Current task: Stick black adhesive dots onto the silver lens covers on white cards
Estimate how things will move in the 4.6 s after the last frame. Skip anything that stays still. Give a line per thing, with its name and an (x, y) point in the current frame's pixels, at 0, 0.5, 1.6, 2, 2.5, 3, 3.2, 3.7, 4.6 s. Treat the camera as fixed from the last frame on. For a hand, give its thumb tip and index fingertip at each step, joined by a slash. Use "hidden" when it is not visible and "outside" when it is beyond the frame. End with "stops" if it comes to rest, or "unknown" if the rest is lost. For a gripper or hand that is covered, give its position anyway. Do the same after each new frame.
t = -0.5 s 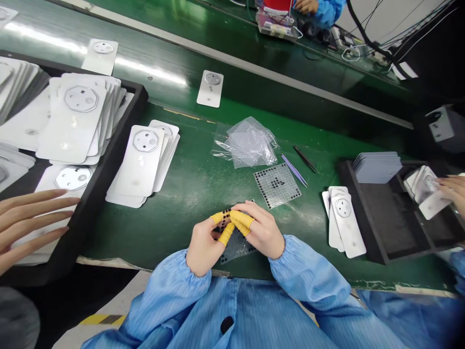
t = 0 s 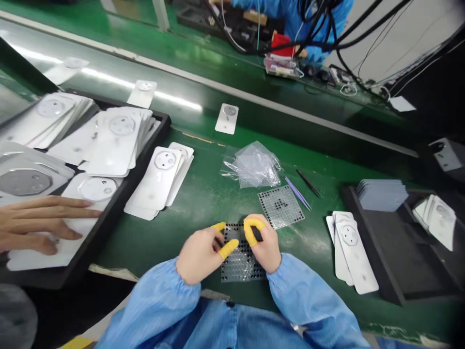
white card with silver lens cover: (227, 118) (231, 111) (235, 250) (232, 245) (205, 228) (216, 245) (221, 249) (223, 246) (224, 252)
clear sheet of black adhesive dots: (243, 252) (240, 253) (248, 240) (252, 234) (252, 234) (244, 248) (247, 244) (250, 235) (252, 223)
left hand: (230, 240)/(226, 239) (245, 111)/(239, 106) (240, 249)/(237, 229) (237, 251)/(235, 228) (211, 232)/(190, 204) (232, 243)/(228, 235) (233, 245)/(233, 242) (230, 243)/(234, 235) (227, 256)/(213, 221)
right hand: (247, 227)/(243, 224) (245, 234)/(238, 229) (243, 237)/(238, 229) (241, 247)/(234, 230) (243, 245)/(242, 221) (248, 243)/(242, 232) (249, 241)/(244, 230) (236, 243)/(231, 234) (237, 237)/(232, 228)

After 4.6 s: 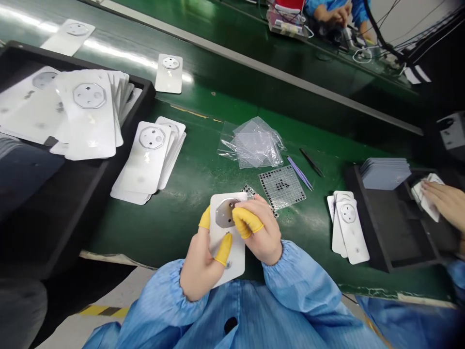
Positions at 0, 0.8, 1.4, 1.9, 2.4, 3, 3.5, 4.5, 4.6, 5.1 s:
white card with silver lens cover: (227, 238) (235, 244) (254, 237) (255, 253) (352, 229) (356, 235) stops
white card with silver lens cover: (169, 74) (169, 74) (169, 74) (169, 74) (169, 74) (169, 74) (169, 74) (229, 89) (232, 90) (279, 225)
clear sheet of black adhesive dots: (256, 206) (256, 206) (256, 206) (256, 206) (256, 206) (244, 221) (251, 225) (252, 223) (244, 211) (244, 211)
left hand: (229, 240)/(213, 204) (233, 246)/(230, 231) (263, 231)/(251, 206) (261, 234)/(256, 232) (235, 222)/(228, 198) (235, 221)/(228, 212) (228, 228)/(224, 203) unknown
right hand: (240, 221)/(235, 212) (237, 238)/(228, 215) (281, 224)/(284, 217) (268, 238)/(278, 205) (357, 214)/(367, 204) (241, 224)/(235, 215) (235, 226)/(227, 220) (257, 212)/(252, 211) (267, 206)/(264, 204) (256, 216)/(251, 208)

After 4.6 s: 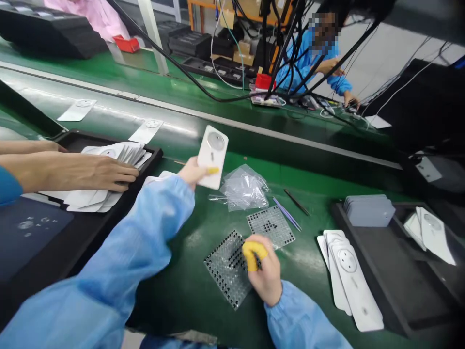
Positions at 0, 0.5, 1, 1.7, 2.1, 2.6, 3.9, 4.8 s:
white card with silver lens cover: (212, 157) (227, 274) (216, 270) (218, 269) (217, 268) (218, 267) (202, 270) (196, 302)
clear sheet of black adhesive dots: (232, 269) (232, 269) (232, 269) (232, 269) (232, 269) (232, 269) (232, 269) (227, 257)
left hand: (220, 169)/(214, 162) (239, 286)/(234, 272) (225, 283)/(225, 260) (226, 289)/(228, 272) (228, 291)/(225, 272) (227, 298)/(223, 276) (209, 259)/(203, 250) (213, 274)/(218, 272)
right hand: (248, 248)/(242, 247) (237, 260)/(231, 252) (231, 278)/(223, 256) (233, 281)/(224, 262) (233, 283)/(222, 262) (232, 287)/(221, 267) (248, 254)/(243, 248) (235, 259)/(226, 246)

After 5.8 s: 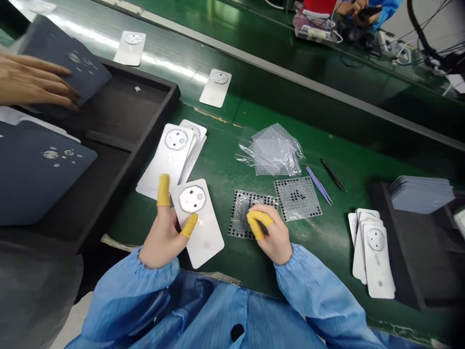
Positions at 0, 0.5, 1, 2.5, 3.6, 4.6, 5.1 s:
white card with silver lens cover: (198, 222) (250, 243) (250, 246) (258, 248) (254, 244) (257, 246) (258, 251)
left hand: (204, 217)/(180, 183) (247, 251)/(249, 227) (249, 247)/(249, 228) (259, 256)/(256, 225) (255, 244)/(253, 222) (254, 238)/(255, 235) (250, 236)/(245, 228)
right hand: (252, 221)/(247, 216) (253, 246)/(246, 229) (250, 247)/(242, 224) (256, 249)/(253, 225) (259, 236)/(247, 222) (268, 233)/(273, 213) (256, 238)/(263, 206)

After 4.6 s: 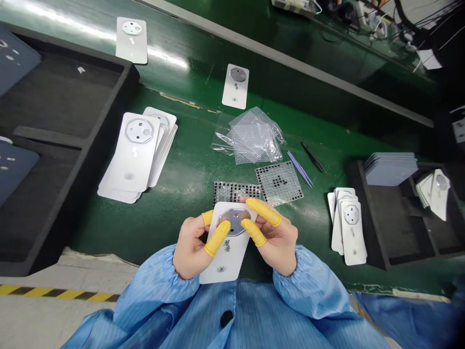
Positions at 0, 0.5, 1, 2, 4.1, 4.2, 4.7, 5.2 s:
white card with silver lens cover: (227, 242) (224, 244) (327, 229) (351, 226) stops
white card with silver lens cover: (235, 85) (235, 85) (235, 85) (235, 85) hidden (243, 61) (239, 232) (236, 238)
clear sheet of black adhesive dots: (237, 199) (237, 199) (237, 199) (230, 208) (220, 212) (210, 207) stops
left hand: (233, 231)/(234, 228) (229, 229)/(225, 221) (223, 216)/(226, 202) (227, 216)/(202, 186) unknown
right hand: (246, 224)/(249, 204) (234, 231)/(240, 197) (346, 223)/(350, 196) (240, 228)/(235, 214) (246, 212)/(240, 208) (253, 210)/(248, 206) (253, 211)/(250, 207) (245, 226)/(238, 219)

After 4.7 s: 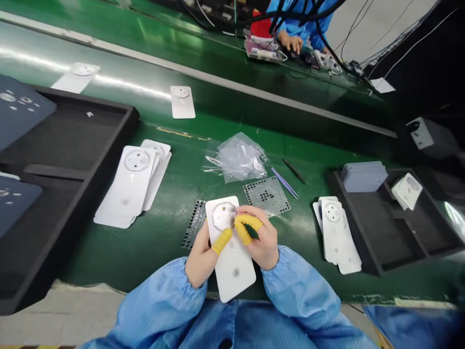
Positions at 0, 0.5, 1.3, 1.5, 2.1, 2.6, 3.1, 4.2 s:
white card with silver lens cover: (230, 248) (225, 253) (222, 246) (222, 245) (160, 248) (209, 259) (209, 259) (215, 248)
clear sheet of black adhesive dots: (200, 226) (200, 226) (200, 226) (200, 226) (218, 221) (215, 231) (217, 229) (217, 218)
left hand: (236, 237)/(233, 226) (220, 236)/(227, 226) (218, 234)/(223, 222) (221, 230)/(224, 223) (162, 227)/(159, 214) (216, 241)/(220, 235) (212, 245)/(220, 237) (217, 251)/(214, 234)
right hand: (240, 225)/(236, 221) (233, 240)/(226, 234) (230, 251)/(221, 227) (242, 245)/(231, 222) (228, 232)/(217, 222) (226, 239)/(217, 233) (221, 230)/(217, 229) (218, 249)/(210, 234)

